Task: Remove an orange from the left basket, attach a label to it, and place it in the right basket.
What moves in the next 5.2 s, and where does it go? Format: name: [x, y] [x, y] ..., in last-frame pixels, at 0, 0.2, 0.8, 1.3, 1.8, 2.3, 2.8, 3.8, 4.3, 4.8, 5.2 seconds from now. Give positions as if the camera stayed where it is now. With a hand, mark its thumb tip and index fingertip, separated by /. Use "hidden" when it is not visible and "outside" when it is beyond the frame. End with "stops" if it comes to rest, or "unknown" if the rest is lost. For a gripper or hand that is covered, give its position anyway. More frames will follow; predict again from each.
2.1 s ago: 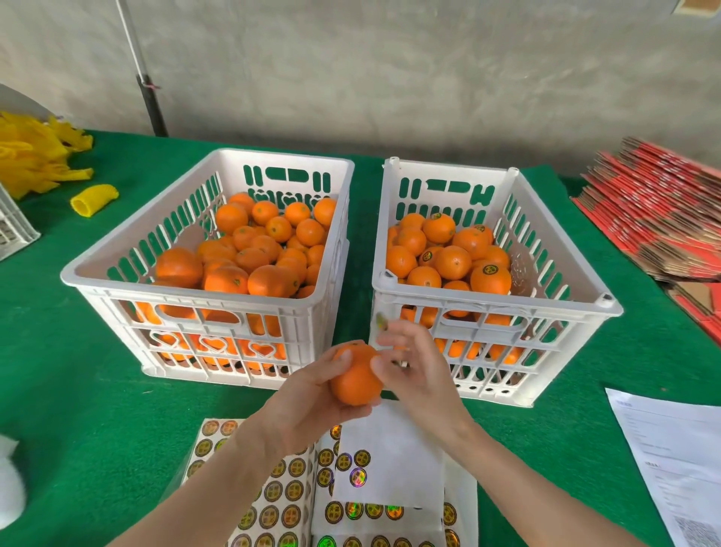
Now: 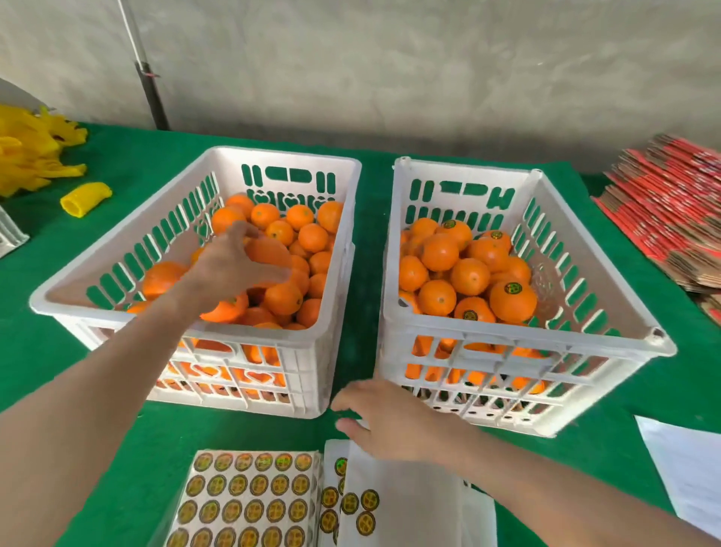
orange: [267, 258] [298, 301] [346, 473] [352, 460] [349, 458] [343, 456] [363, 431] [466, 204] hidden hidden hidden
orange: [224, 306] [224, 306] [224, 306] [224, 306] [224, 306] [224, 306] [224, 306] [224, 306] [224, 306] [218, 305] [197, 242]
nearly empty sticker sheet: [402, 500] [401, 503] [401, 506] [406, 492] [401, 496] [399, 485] stops
left hand: [289, 270]/[265, 233] [330, 330]/[308, 268] [368, 478]/[359, 461] [361, 446]/[366, 440] [361, 442]/[365, 444] [359, 453]/[352, 430] [361, 394]/[376, 379] [343, 286]/[333, 259] [341, 281]/[339, 262] [253, 295]/[255, 278] [237, 258]/[219, 215]
right hand: [332, 416]/[327, 406] [349, 434]/[368, 414] [364, 428]/[366, 425] [381, 475]/[374, 455] [386, 487]/[384, 491] [409, 454]/[406, 462] [383, 422]/[384, 430] [438, 215]/[468, 174] [470, 206]/[488, 174] [309, 267]/[311, 264] [304, 334]/[303, 328]

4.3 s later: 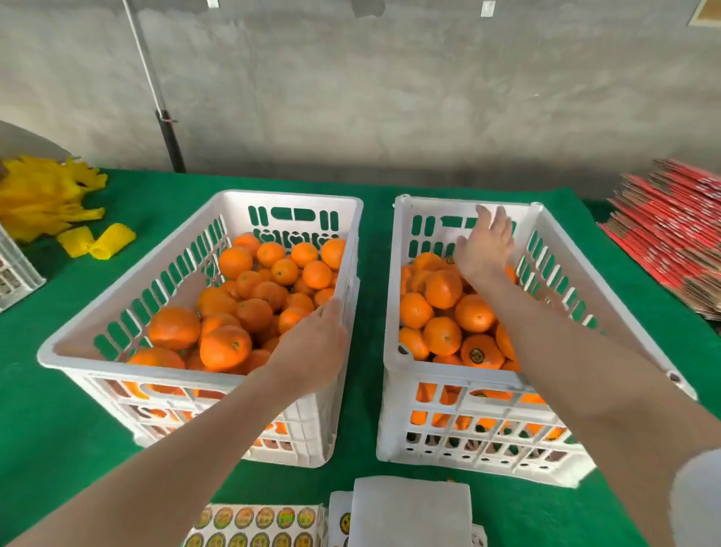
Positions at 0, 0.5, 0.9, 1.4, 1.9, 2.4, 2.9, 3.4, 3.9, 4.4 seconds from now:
orange: [225, 347] [218, 350] [197, 292] [325, 502] [346, 513] [346, 505] [342, 506] [350, 488] [352, 473] [363, 480]
nearly empty sticker sheet: [411, 515] [411, 515] [411, 515] outside [420, 537] [419, 513] [413, 509] [409, 514] stops
left hand: [338, 322]/[336, 302] [252, 337]/[255, 319] [233, 305]/[217, 262] [348, 520]/[340, 472] [357, 510]/[349, 482] [353, 512]/[362, 468] [350, 512]/[362, 479] outside/[364, 446] [354, 487]/[367, 436] [362, 479]/[377, 446]
right hand: [467, 240]/[483, 209] [306, 309]/[309, 306] [297, 385]/[296, 378] [374, 484]/[371, 468] [388, 482]/[394, 474] [377, 505]/[377, 497] [370, 522]/[373, 532] [348, 533]/[382, 436] [377, 457]/[374, 472] [359, 484]/[374, 450]

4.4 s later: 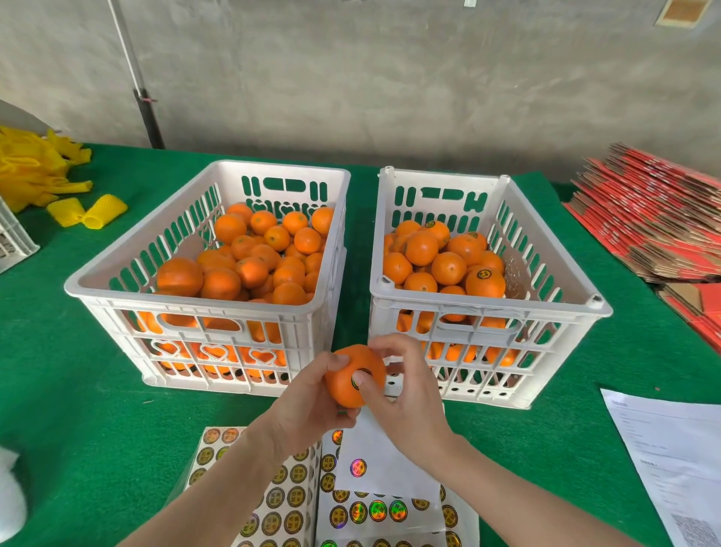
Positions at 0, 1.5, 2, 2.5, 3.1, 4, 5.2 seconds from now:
orange: [356, 376] [464, 228] stops
orange: [288, 294] hidden [289, 222] [340, 391] [347, 395] [350, 364] [373, 321]
nearly empty sticker sheet: [389, 453] [389, 453] [396, 452] [392, 446] [389, 438] [377, 448] [377, 448]
right hand: [353, 373]/[365, 351] [311, 255]/[303, 249] [349, 372]/[343, 368] [362, 396]/[360, 385] [368, 433]/[361, 419] [388, 361]/[384, 363] [367, 326]/[378, 287]

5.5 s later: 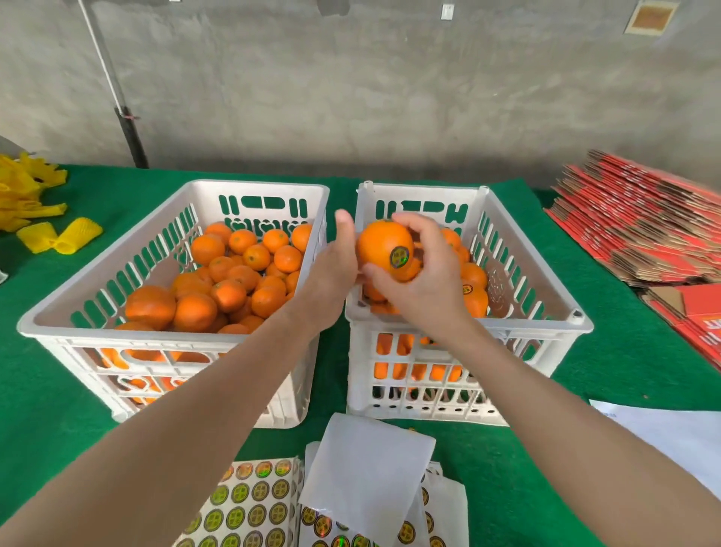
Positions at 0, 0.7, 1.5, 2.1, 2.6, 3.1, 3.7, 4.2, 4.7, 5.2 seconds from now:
orange: [385, 248] [439, 247] [474, 247] stops
large orange: [150, 308] [150, 308] [150, 308] [150, 308] [150, 308] [150, 308] [150, 308] [150, 308] [150, 308] [176, 298]
nearly empty sticker sheet: [367, 475] [367, 475] [386, 483] [457, 467] [621, 528] [626, 522] stops
sheet of round gold stickers: [332, 529] [332, 529] [332, 529] [332, 529] [332, 529] [392, 518] [363, 532] [356, 541] [335, 492] [335, 492]
left hand: [346, 208]/[384, 237] [383, 271]/[395, 256] [338, 458]/[345, 426] [352, 465]/[339, 414] [359, 474]/[366, 410] [373, 480]/[367, 427] [371, 437]/[374, 422] [373, 449]/[378, 456] [375, 419]/[377, 401] [216, 293]/[221, 275]
right hand: [361, 267]/[391, 216] [446, 218]/[455, 191] [367, 450]/[392, 405] [440, 416]/[449, 412] [615, 492]/[626, 469] [415, 441]/[442, 459] [386, 461]/[397, 459] [398, 453]/[390, 451] [358, 369]/[346, 357] [272, 285]/[253, 232]

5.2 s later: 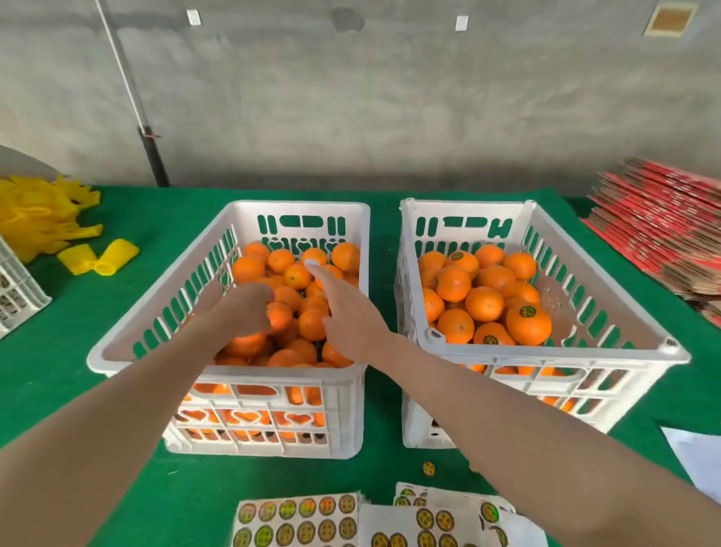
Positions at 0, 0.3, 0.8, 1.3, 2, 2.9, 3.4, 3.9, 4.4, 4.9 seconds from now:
large orange: [232, 325] [241, 320] [306, 278] [411, 343] [433, 379] [490, 238] [494, 248] stops
orange: [246, 332] [246, 332] [246, 332] [246, 332] [246, 332] [246, 332] [246, 332] [238, 326] [351, 362] [395, 472]
sheet of round gold stickers: [419, 529] [419, 529] [419, 529] [419, 529] [419, 529] hidden hidden hidden outside outside
left hand: [268, 321]/[271, 302] [262, 340]/[263, 329] [329, 309]/[307, 250] [428, 350]/[408, 291] [435, 363]/[433, 344] [347, 310]/[355, 300] [335, 311]/[351, 302] [270, 316]/[257, 289] [382, 420]/[357, 319] [416, 490]/[402, 465]
right hand: [329, 312]/[310, 259] [331, 313]/[312, 258] [317, 302]/[349, 226] [402, 379]/[450, 264] [441, 374]/[448, 388] [481, 252]/[501, 219] [379, 245]/[371, 226] [334, 307]/[329, 294] [394, 498]/[393, 490] [404, 465]/[408, 469]

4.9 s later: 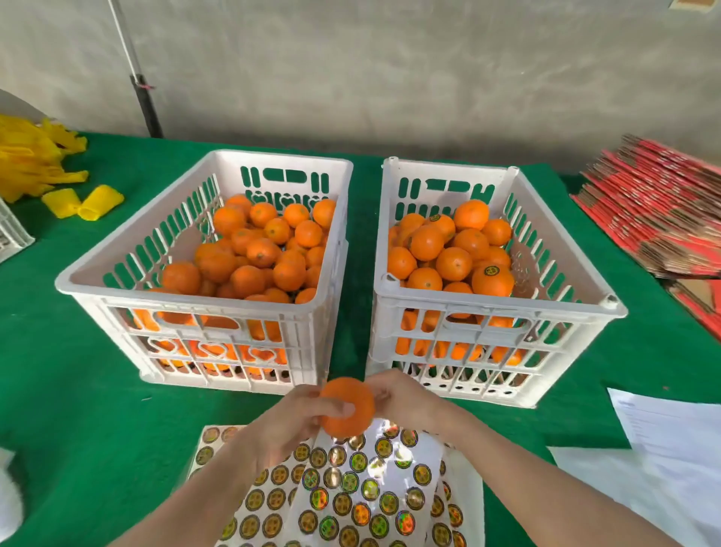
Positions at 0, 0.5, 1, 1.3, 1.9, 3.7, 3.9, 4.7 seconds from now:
orange: [346, 407] [336, 400] [339, 411] [346, 398] [364, 382] hidden hidden hidden
orange: hidden hidden hidden hidden hidden hidden [278, 239] [363, 403]
sheet of round gold stickers: [366, 485] [359, 484] [354, 492] [353, 476] [353, 476] [353, 476] [353, 476] [344, 486]
left hand: [358, 417]/[354, 401] [346, 399]/[344, 390] [352, 417]/[349, 404] [358, 433]/[357, 382] [373, 371]/[387, 369] unknown
right hand: [357, 404]/[362, 408] [387, 419]/[378, 405] [386, 409]/[386, 407] [391, 371]/[390, 368] [368, 369]/[362, 369] [354, 240]/[345, 240] [369, 313]/[366, 325] [397, 417]/[397, 417]

